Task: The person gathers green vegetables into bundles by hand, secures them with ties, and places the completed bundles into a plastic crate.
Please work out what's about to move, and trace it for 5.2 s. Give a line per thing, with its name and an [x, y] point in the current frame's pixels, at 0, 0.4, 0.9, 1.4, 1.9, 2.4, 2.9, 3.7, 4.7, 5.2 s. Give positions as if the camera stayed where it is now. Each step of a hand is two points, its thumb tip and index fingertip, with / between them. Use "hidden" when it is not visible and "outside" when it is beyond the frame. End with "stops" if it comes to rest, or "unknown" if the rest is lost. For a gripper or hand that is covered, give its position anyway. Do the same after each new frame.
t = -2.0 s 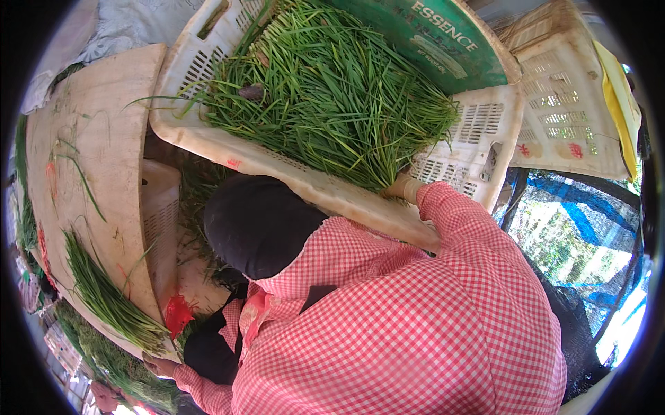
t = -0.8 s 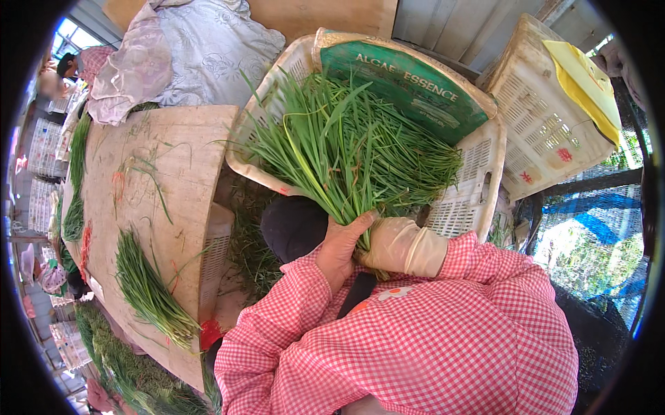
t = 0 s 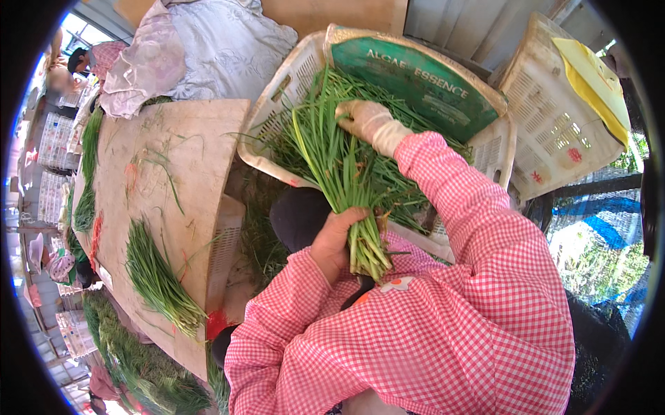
bunch of green garlic chives: [341, 174] [230, 191] [233, 201] [233, 207] [234, 211] [236, 215] [218, 234] [210, 242] [212, 238] [213, 250]
left hand: [363, 210]/[369, 204] [243, 207]/[254, 179] [240, 223]/[255, 205] [245, 225]/[259, 210] [249, 228]/[260, 217] [252, 232]/[267, 223] [225, 257]/[240, 228] [214, 268]/[224, 244] [224, 273]/[233, 247] [222, 275]/[234, 250]
right hand: [341, 120]/[340, 111] [422, 66]/[408, 69] [356, 125]/[355, 128] [260, 141]/[266, 132] [323, 66]/[328, 61] [258, 206]/[245, 187] [300, 114]/[306, 113] [239, 250]/[237, 243] [318, 164]/[324, 164] [268, 180]/[262, 196]

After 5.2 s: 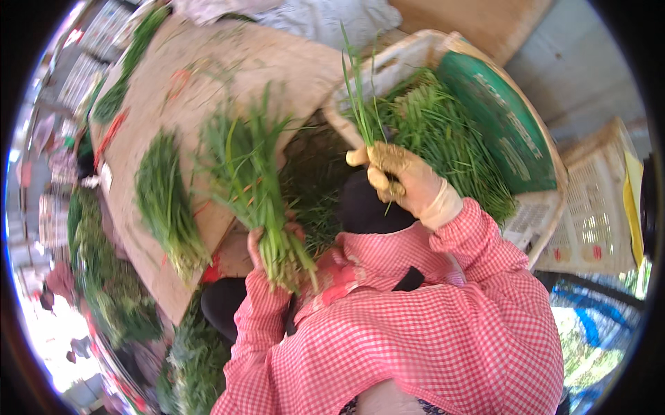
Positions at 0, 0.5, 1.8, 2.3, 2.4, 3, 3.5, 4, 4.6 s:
bunch of green garlic chives: [257, 195] [249, 199] [190, 147] [169, 115] [161, 117] [170, 217] [189, 254] [202, 261] [197, 254]
left hand: [258, 228]/[280, 204] [260, 230]/[277, 209] [219, 155]/[172, 122] [194, 119]/[176, 95] [190, 114]/[171, 95] [120, 217]/[123, 204] [137, 273]/[141, 266] [147, 276]/[139, 250] [145, 277]/[136, 257]
right hand: [374, 153]/[353, 164] [309, 262]/[323, 282] [185, 167]/[165, 143] [141, 128]/[139, 105] [127, 137]/[129, 109] [264, 210]/[238, 165] [387, 118]/[380, 132] [244, 267]/[237, 258] [308, 242]/[306, 240]

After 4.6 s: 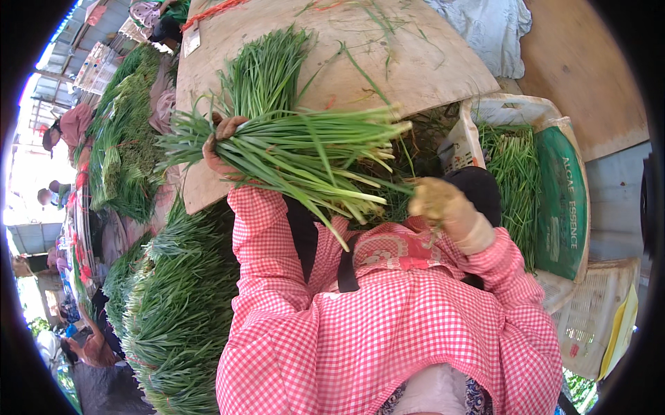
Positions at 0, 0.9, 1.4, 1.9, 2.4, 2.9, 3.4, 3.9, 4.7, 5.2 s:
bunch of green garlic chives: [286, 150] [286, 168] [292, 169] [298, 191] [289, 194] [270, 173] [270, 170] [280, 186] [286, 182] [282, 175]
left hand: [208, 141]/[213, 115] [210, 143]/[220, 122] [224, 150]/[236, 144] [234, 178]/[245, 169] [225, 186]/[237, 173] [218, 188]/[228, 177] [218, 189]/[227, 178] [228, 188]/[240, 175] [231, 188]/[248, 172] [231, 183]/[241, 169]
right hand: [427, 196]/[418, 194] [422, 158]/[413, 187] [378, 196]/[376, 162] [437, 117]/[421, 132] [372, 205]/[366, 217] [403, 176]/[397, 182] [393, 145]/[382, 162] [348, 174]/[341, 172] [367, 161]/[361, 153] [439, 144]/[431, 150]

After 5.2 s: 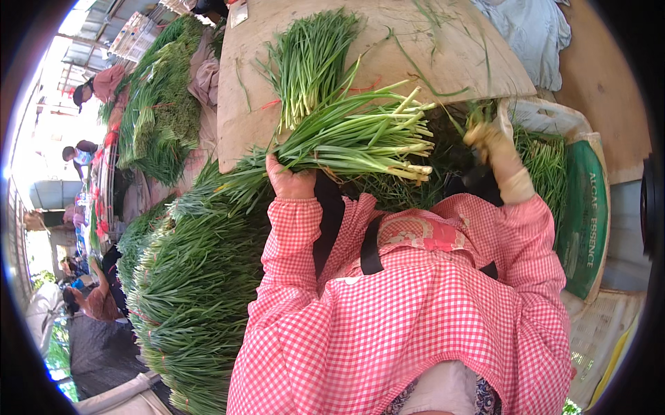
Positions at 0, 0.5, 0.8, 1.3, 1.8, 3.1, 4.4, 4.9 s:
bunch of green garlic chives: [324, 143] [341, 137] [333, 143] [332, 145] [350, 157] [348, 156] [355, 167] [350, 160]
left hand: [272, 143]/[284, 132] [288, 141]/[302, 127] [283, 144]/[295, 131] [282, 145]/[294, 130] [306, 147]/[321, 138] [298, 148]/[312, 139] [317, 145]/[330, 138] [299, 144]/[314, 135]
right hand: [478, 134]/[470, 139] [348, 166]/[351, 174] [436, 179]/[424, 198] [430, 183]/[428, 146] [448, 104]/[437, 110] [513, 212]/[500, 223] [416, 162]/[418, 157] [510, 116]/[500, 110]

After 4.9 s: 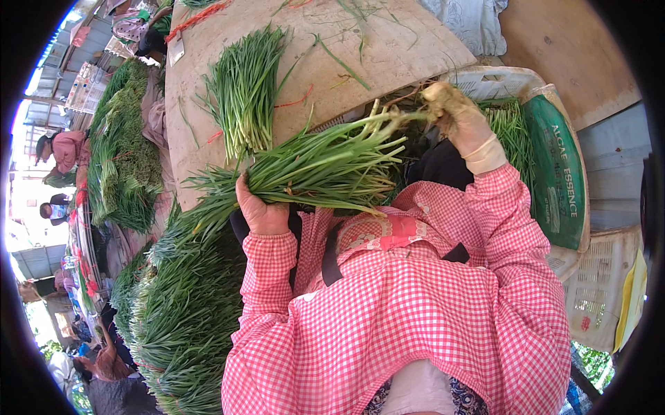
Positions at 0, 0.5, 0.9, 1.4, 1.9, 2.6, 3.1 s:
bunch of green garlic chives: [296, 174] [294, 171] [296, 172] [298, 170] [294, 169] [264, 136] [264, 128]
left hand: [244, 170]/[256, 158] [239, 172]/[253, 157] [239, 173]/[252, 158] [241, 172]/[255, 158] [241, 167]/[258, 154] [198, 149]/[212, 133] [192, 146]/[210, 126]
right hand: [446, 90]/[435, 88] [406, 137]/[398, 137] [450, 106]/[438, 112] [414, 122]/[411, 133] [352, 169]/[360, 168] [399, 157]/[405, 148] [444, 92]/[440, 103]

